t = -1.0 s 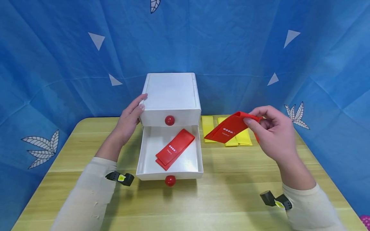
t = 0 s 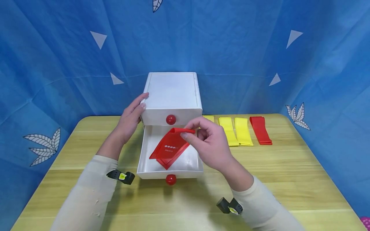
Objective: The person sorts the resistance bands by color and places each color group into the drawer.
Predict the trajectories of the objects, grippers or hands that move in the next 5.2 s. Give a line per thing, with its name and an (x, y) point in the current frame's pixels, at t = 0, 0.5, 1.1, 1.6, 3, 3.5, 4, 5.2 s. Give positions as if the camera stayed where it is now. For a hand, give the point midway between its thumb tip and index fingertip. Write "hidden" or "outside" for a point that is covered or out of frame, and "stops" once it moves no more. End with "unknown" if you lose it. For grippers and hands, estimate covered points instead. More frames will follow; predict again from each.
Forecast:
red resistance band: (171, 144) (165, 155) (168, 153) (168, 154) (170, 151) (170, 151) (170, 151) (170, 147)
right hand: (186, 133) (173, 143) (179, 139) (179, 139) (184, 171) (178, 189) (174, 187) (173, 175)

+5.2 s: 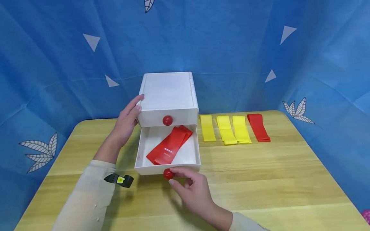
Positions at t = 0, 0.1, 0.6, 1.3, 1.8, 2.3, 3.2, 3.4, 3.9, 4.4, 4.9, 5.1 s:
red resistance band: (166, 148) (166, 147) (166, 144) (166, 136) (166, 133) (167, 137) (167, 145) stops
white drawer with red knob: (168, 151) (168, 150) (168, 147) (168, 142) (169, 138) (168, 142) (169, 149) stops
right hand: (171, 175) (170, 175) (170, 170) (170, 157) (171, 150) (170, 157) (174, 174) (185, 176) (220, 163) (245, 135) (253, 118) (255, 112)

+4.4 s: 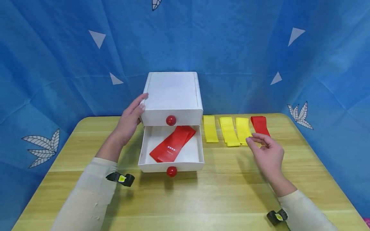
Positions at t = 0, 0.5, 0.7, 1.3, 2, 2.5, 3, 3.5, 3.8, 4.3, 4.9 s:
red resistance band: (261, 126) (261, 126) (261, 126) (261, 126) (261, 130) (261, 130) (263, 129) (269, 125) (272, 121) (260, 121) (229, 119)
right hand: (249, 137) (257, 120) (259, 114) (259, 112) (261, 116) (258, 119) (267, 119) (278, 116) (282, 113) (275, 112) (244, 111)

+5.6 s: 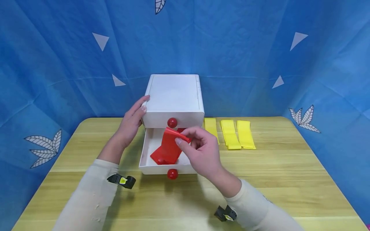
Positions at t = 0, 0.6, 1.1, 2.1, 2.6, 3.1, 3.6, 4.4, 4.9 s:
red resistance band: (158, 155) (158, 155) (158, 155) (158, 155) (158, 155) (158, 155) (167, 151) (165, 142) (161, 135)
red resistance band: (172, 146) (166, 148) (174, 148) (182, 152) (182, 152) (182, 152) (182, 152) (182, 141) (181, 135)
white drawer with red knob: (172, 151) (172, 151) (172, 151) (172, 151) (172, 151) (172, 151) (173, 151) (173, 145) (172, 141)
right hand: (180, 138) (172, 140) (185, 142) (186, 173) (179, 176) (175, 175) (175, 174) (175, 161) (174, 152)

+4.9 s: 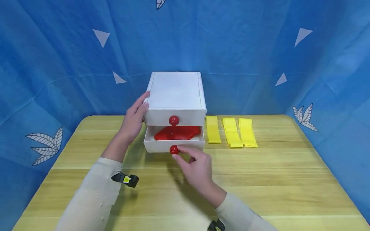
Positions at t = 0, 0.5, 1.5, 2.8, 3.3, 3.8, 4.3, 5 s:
right hand: (176, 150) (176, 142) (177, 138) (175, 145) (175, 145) (173, 144) (173, 145) (173, 153)

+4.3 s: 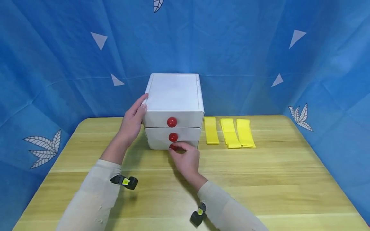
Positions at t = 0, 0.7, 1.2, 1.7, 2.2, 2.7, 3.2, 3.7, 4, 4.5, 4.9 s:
white drawer with red knob: (173, 145) (173, 149) (173, 152) (172, 156) (172, 162) stops
right hand: (172, 146) (172, 154) (172, 162) (172, 171) (171, 181) (172, 187) (175, 192) (195, 184) (209, 161) (214, 134) (214, 120)

